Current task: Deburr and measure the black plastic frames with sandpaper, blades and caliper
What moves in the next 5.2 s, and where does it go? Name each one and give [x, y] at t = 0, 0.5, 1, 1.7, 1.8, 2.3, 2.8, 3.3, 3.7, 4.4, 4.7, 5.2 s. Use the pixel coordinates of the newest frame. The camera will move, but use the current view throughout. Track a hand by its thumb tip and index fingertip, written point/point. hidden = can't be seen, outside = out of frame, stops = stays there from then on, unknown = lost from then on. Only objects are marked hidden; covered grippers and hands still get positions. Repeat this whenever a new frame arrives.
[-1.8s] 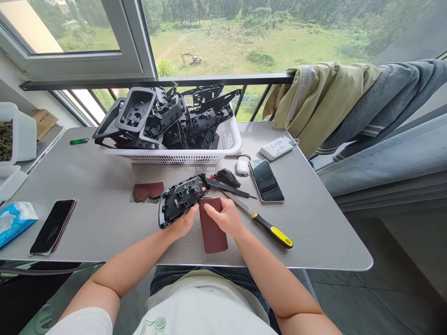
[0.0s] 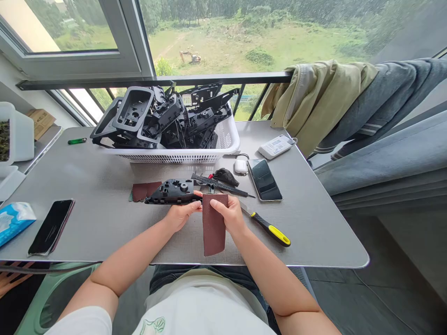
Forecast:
black plastic frame: [175, 193] [172, 196] [172, 199] [171, 191] [171, 191] [169, 199] [167, 193] [173, 183] [174, 183] [173, 183] [177, 182] [178, 182]
left hand: [202, 201]/[204, 196] [195, 205]/[202, 193] [195, 208]/[203, 197] [196, 200]/[197, 183] [198, 200]/[197, 184] [201, 203]/[201, 185] [196, 200]/[198, 187] [199, 203]/[196, 185] [194, 191]/[191, 195] [196, 200]/[191, 193] stops
right hand: [210, 200]/[204, 206] [203, 205]/[215, 212] [203, 206]/[216, 213] [205, 201]/[202, 205] [205, 200]/[203, 205] [205, 203]/[213, 211] [210, 198]/[217, 207] [208, 201]/[214, 208] [202, 210]/[208, 218] [207, 203]/[217, 210] [202, 204]/[208, 210] [205, 201]/[209, 208]

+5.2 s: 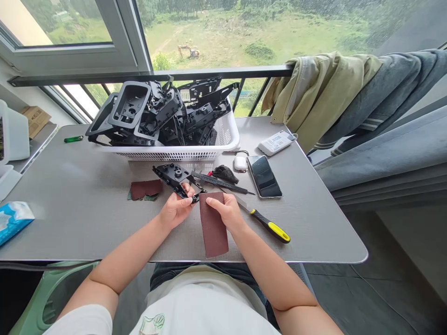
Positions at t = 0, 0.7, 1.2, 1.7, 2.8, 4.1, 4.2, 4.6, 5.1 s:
black plastic frame: [177, 180] [177, 179] [195, 191] [191, 201] [189, 207] [192, 218] stops
large maroon sandpaper sheet: [214, 224] [213, 225] [225, 221] [213, 225] [214, 220] [213, 224] [215, 223] [214, 225] [216, 228]
left hand: [193, 199]/[187, 190] [195, 200]/[187, 194] [203, 229]/[197, 216] [187, 186]/[180, 176] [171, 186]/[172, 175] [195, 192]/[188, 179] [194, 191]/[188, 178] [194, 191]/[187, 178] [185, 189]/[185, 179]
right hand: [204, 199]/[208, 205] [203, 203]/[214, 210] [219, 192]/[218, 198] [203, 202]/[211, 209] [206, 197]/[212, 204] [203, 201]/[210, 207] [204, 199]/[210, 206] [203, 201]/[212, 208] [206, 200]/[207, 206]

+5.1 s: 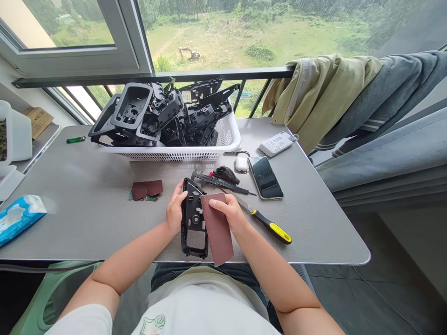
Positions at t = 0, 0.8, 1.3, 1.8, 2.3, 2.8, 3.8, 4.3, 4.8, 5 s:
black plastic frame: [194, 219] [195, 214] [197, 212] [196, 212] [195, 214] [195, 216] [184, 203] [172, 195] [186, 200] [205, 195]
large maroon sandpaper sheet: [218, 229] [216, 227] [219, 221] [217, 222] [217, 222] [217, 225] [216, 205] [187, 174] [157, 185] [157, 185]
left hand: [187, 190]/[186, 180] [190, 195]/[194, 193] [199, 207]/[201, 191] [204, 202]/[192, 185] [194, 194]/[190, 184] [196, 192]/[190, 185] [174, 177]/[173, 179] [157, 170]/[164, 175] [170, 171]/[182, 177] [185, 180]/[188, 181]
right hand: [208, 200]/[209, 207] [210, 199]/[211, 205] [215, 195]/[214, 200] [212, 196]/[213, 202] [208, 197]/[209, 202] [205, 200]/[210, 206] [210, 192]/[213, 192] [185, 183]/[188, 176] [182, 195]/[185, 197] [201, 191]/[203, 192]

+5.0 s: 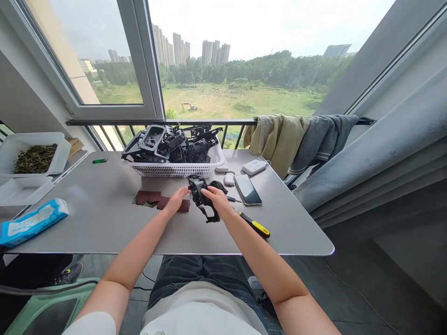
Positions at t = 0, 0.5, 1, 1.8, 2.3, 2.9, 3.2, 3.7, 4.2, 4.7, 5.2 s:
black plastic frame: [203, 197] [206, 194] [186, 201] [185, 208] [186, 213] [186, 210] [187, 212] [190, 194] [197, 169] [197, 172] [198, 167]
black-wrapped deburring blade: [219, 186] [219, 186] [212, 187] [217, 189] [203, 195] [198, 207] [201, 197] [206, 178] [223, 153] [201, 163] [215, 156]
left hand: [187, 188]/[189, 190] [182, 179]/[184, 180] [180, 181]/[190, 187] [180, 188]/[192, 192] [184, 192]/[194, 194] [183, 191]/[191, 195] [185, 190]/[194, 195] [186, 172]/[196, 175] [192, 151]/[200, 151] [190, 153]/[197, 154] [203, 163]/[204, 153]
right hand: [200, 189]/[201, 194] [202, 190]/[201, 191] [207, 185]/[204, 183] [216, 187]/[215, 186] [199, 193]/[196, 187] [196, 202]/[188, 200] [199, 193]/[193, 192] [203, 174]/[197, 170] [219, 145]/[219, 144] [197, 156]/[194, 152] [211, 150]/[208, 147]

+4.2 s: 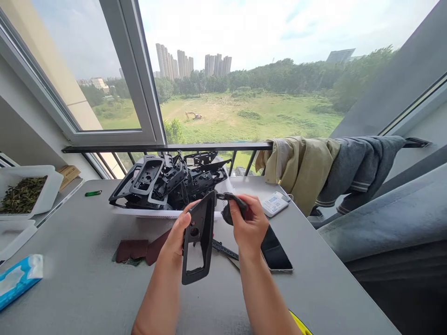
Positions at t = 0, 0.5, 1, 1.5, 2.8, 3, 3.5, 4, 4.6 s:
black plastic frame: [199, 237] [199, 237] [200, 232] [201, 237] [187, 232] [195, 237] [190, 235] [190, 230] [197, 239]
black-wrapped deburring blade: [234, 205] [205, 221] [223, 207] [228, 204] [203, 236] [208, 219] [206, 225] [197, 231] [205, 222]
left hand: [192, 212]/[204, 202] [190, 211]/[200, 201] [207, 235]/[209, 203] [194, 222]/[208, 201] [175, 201]/[192, 205] [193, 207]/[202, 201] [183, 203]/[194, 198] [189, 203]/[188, 195] [199, 207]/[201, 199]
right hand: [230, 200]/[230, 199] [200, 216]/[195, 213] [219, 204]/[215, 200] [224, 199]/[222, 196] [198, 232]/[186, 232] [203, 214]/[195, 208] [198, 222]/[191, 220] [195, 229]/[183, 226] [203, 213]/[191, 203]

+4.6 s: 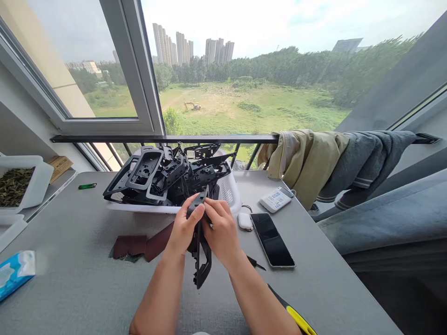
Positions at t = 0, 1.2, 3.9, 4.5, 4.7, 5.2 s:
black plastic frame: [200, 239] [184, 223] [191, 212] [200, 233] [200, 232] [200, 220]
black-wrapped deburring blade: [208, 221] [195, 249] [224, 233] [227, 214] [227, 218] [239, 226]
left hand: [202, 204]/[203, 195] [170, 194]/[186, 194] [174, 200]/[184, 196] [213, 229]/[209, 221] [213, 227]/[210, 219] [209, 227]/[207, 215]
right hand: [206, 211]/[193, 200] [188, 247]/[177, 252] [207, 233]/[205, 226] [217, 210]/[217, 202] [217, 214]/[212, 215] [228, 216]/[222, 217]

